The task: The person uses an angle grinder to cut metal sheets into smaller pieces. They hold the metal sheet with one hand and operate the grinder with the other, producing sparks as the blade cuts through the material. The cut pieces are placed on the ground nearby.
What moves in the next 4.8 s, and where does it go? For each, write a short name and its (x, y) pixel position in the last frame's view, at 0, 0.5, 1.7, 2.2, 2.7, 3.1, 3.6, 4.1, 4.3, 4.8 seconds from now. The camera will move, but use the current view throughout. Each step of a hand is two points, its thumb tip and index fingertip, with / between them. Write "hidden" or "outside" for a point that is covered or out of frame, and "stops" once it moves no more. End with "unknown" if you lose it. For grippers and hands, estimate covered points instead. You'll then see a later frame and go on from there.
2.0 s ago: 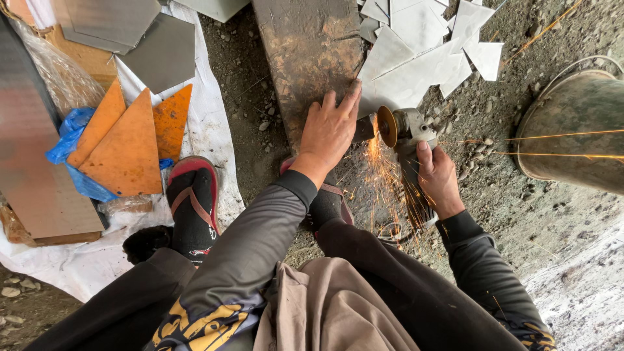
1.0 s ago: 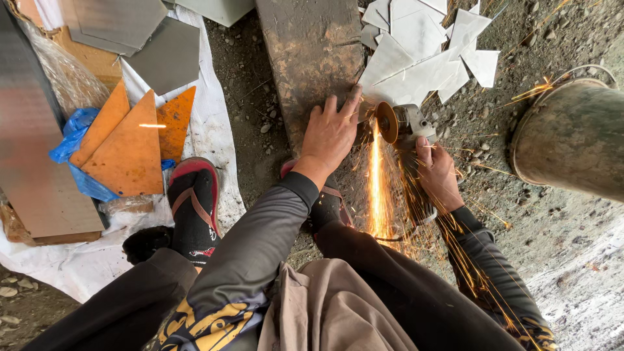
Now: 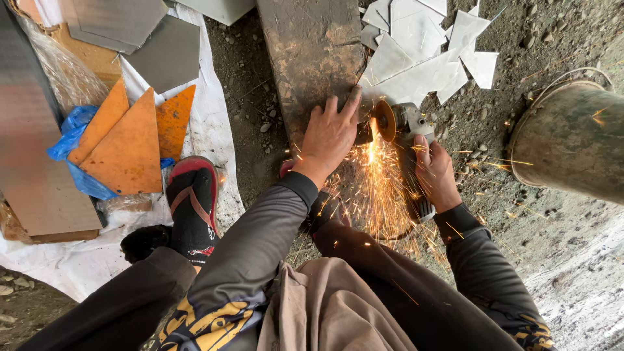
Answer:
angle grinder: (409, 154) (409, 151) (409, 144) (408, 142) (405, 141) (405, 143) (406, 138) (406, 137) (405, 137) (402, 141)
notched metal offcut with thin spike: (362, 129) (362, 127) (366, 114) (367, 111) (369, 108) (370, 109) (374, 104) (374, 104) (374, 104) (379, 102)
right hand: (417, 137)/(422, 155) (419, 134)/(416, 140) (422, 128)/(419, 145) (420, 126)/(422, 144) (417, 123)/(419, 142) (415, 126)/(418, 146) (415, 121)/(420, 141) (416, 121)/(414, 141) (413, 119)/(411, 144) (410, 119)/(416, 141)

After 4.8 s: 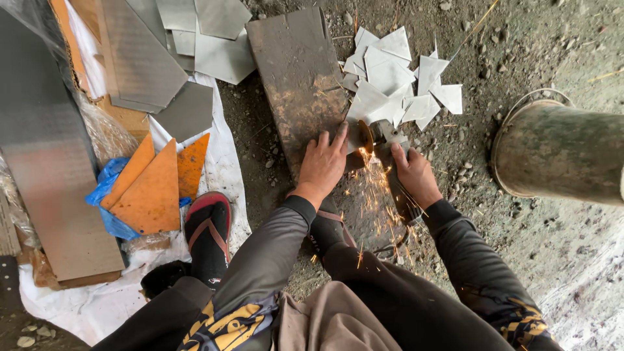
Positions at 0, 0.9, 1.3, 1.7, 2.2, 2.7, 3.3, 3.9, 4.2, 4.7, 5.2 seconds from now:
angle grinder: (392, 164) (414, 206) (407, 204) (419, 225) (410, 231) (405, 230) (395, 211) (393, 219) (389, 218) (392, 221) (394, 221)
notched metal offcut with thin spike: (354, 135) (346, 100) (358, 116) (388, 51) (397, 72) stops
kite-shaped metal sheet: hidden hidden hidden hidden hidden (368, 110) (351, 113) (332, 133) (335, 129) (333, 123) (339, 126)
left hand: (337, 152)/(340, 135) (345, 138)/(328, 124) (349, 133)/(336, 136) (379, 69)/(359, 65) (367, 129)/(360, 106) (360, 133)/(356, 132) (337, 141)/(330, 148) (320, 149)/(315, 145) (326, 145)/(323, 143) (328, 143)/(326, 136) (337, 148)/(334, 140)
right hand: (395, 144)/(405, 163) (437, 196)/(410, 200) (431, 195)/(407, 195) (441, 214)/(417, 220) (433, 220)/(409, 226) (424, 215)/(408, 225) (413, 199)/(395, 206) (411, 204)/(395, 219) (406, 204)/(390, 219) (409, 206)/(393, 219) (412, 205)/(394, 219)

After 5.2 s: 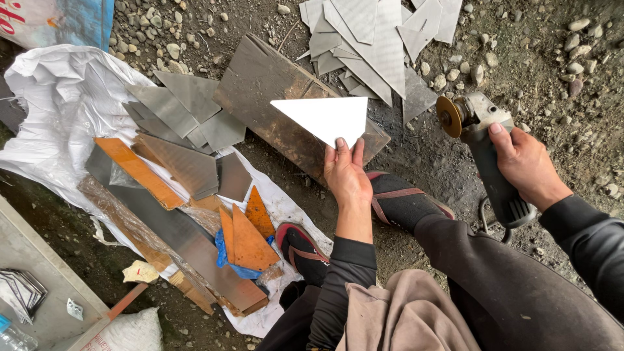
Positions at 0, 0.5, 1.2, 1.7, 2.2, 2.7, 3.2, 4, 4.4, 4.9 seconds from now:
angle grinder: (486, 154) (484, 153) (482, 150) (448, 138) (441, 131) (446, 122) (449, 117) (446, 99) (438, 97) (429, 94)
kite-shaped metal sheet: (330, 118) (328, 120) (317, 118) (322, 122) (328, 117) (329, 115) (331, 113) stops
left hand: (339, 140)/(338, 131) (338, 147)/(337, 136) (336, 137)/(326, 127) (342, 133)/(330, 118) (349, 132)/(339, 110) (349, 130)/(341, 108) (348, 130)/(345, 111) (352, 129)/(347, 117) (351, 131)/(348, 121) (353, 131)/(350, 124)
right hand: (495, 126)/(493, 148) (491, 123)/(496, 145) (486, 123)/(494, 144) (442, 119)/(460, 121) (424, 112)/(452, 108) (435, 105)/(459, 100) (437, 99)/(467, 101) (432, 83)/(468, 94) (424, 79)/(453, 86) (411, 78)/(438, 74)

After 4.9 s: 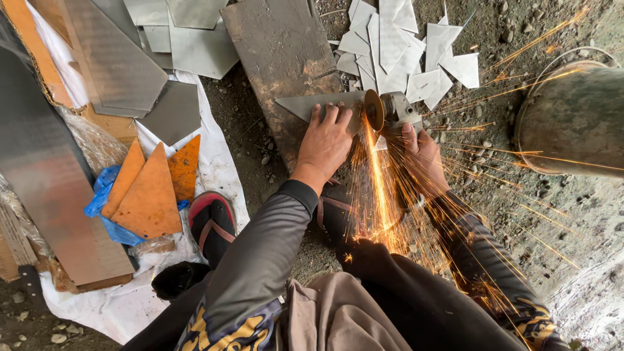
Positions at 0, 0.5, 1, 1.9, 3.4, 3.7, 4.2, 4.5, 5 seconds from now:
angle grinder: (402, 144) (400, 136) (401, 160) (401, 164) (399, 144) (401, 142) (400, 136) (399, 132) (400, 138)
left hand: (342, 137)/(339, 130) (342, 137)/(339, 131) (342, 136)/(340, 121) (343, 135)/(341, 116) (341, 136)/(338, 128) (342, 138)/(338, 132) stops
right hand: (406, 126)/(407, 135) (406, 119)/(403, 131) (408, 141)/(414, 163) (409, 145)/(411, 166) (405, 124)/(403, 135) (406, 122)/(404, 133) (406, 117)/(405, 135) (405, 112)/(404, 126) (405, 116)/(401, 129)

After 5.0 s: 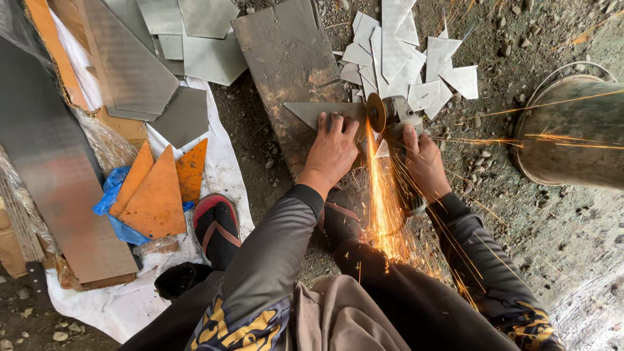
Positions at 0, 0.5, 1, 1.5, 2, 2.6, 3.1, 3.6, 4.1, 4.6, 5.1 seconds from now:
angle grinder: (403, 148) (403, 163) (403, 164) (404, 161) (403, 158) (402, 153) (399, 150) (401, 162) (412, 188) (415, 181) (403, 179)
kite-shaped metal sheet: (335, 115) (335, 116) (336, 117) (336, 116) (336, 117) (336, 116) (335, 117) (341, 119) (331, 105) (313, 109) (308, 114)
left hand: (346, 148)/(341, 144) (346, 146)/(343, 140) (348, 146)/(344, 138) (347, 148)/(341, 144) (349, 148)/(345, 139) (348, 147)/(345, 139) (348, 148)/(344, 138) (358, 135)/(359, 117) (351, 128)/(347, 111) (295, 110)/(294, 109) (302, 145)/(303, 141)
right hand: (408, 128)/(404, 140) (410, 146)/(406, 158) (410, 144)/(414, 165) (410, 140)/(411, 158) (411, 135)/(412, 158) (411, 132)/(414, 156) (406, 128)/(409, 154) (400, 146)/(387, 164) (430, 170)/(409, 180) (437, 161)/(414, 175) (422, 161)/(403, 172)

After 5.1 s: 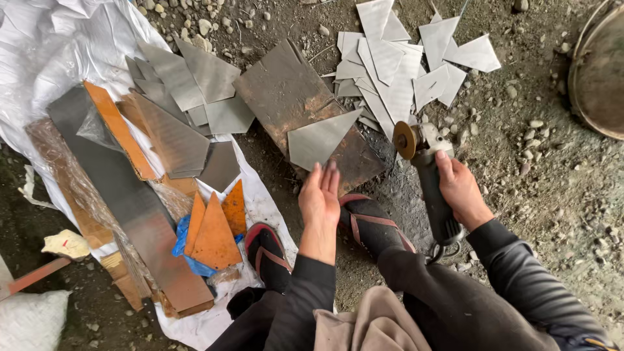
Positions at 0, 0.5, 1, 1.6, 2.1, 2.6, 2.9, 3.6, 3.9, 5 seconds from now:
angle grinder: (431, 177) (417, 165) (406, 156) (410, 154) (413, 158) (441, 183) (442, 186) (467, 194) (486, 191) (467, 214)
kite-shaped metal sheet: (318, 139) (313, 145) (312, 144) (314, 144) (313, 148) (286, 132) (283, 148) (211, 145) stops
large pointed metal sheet: (399, 92) (399, 92) (399, 92) (399, 92) (399, 92) (399, 92) (399, 92) (399, 92) (401, 102) (359, 138)
left hand: (316, 169)/(319, 165) (348, 152)/(330, 134) (345, 156)/(331, 133) (339, 159)/(335, 133) (335, 156)/(335, 134) (300, 133)/(250, 101) (277, 146)/(270, 143) (367, 123)/(366, 121) (410, 134)/(412, 137) (323, 181)/(320, 183)
right hand: (442, 155)/(432, 169) (422, 145)/(430, 160) (407, 136)/(413, 144) (410, 131)/(418, 140) (415, 136)/(421, 143) (449, 159)/(434, 167) (459, 163)/(438, 174) (498, 174)/(468, 179) (523, 174)/(484, 177) (506, 200)/(456, 199)

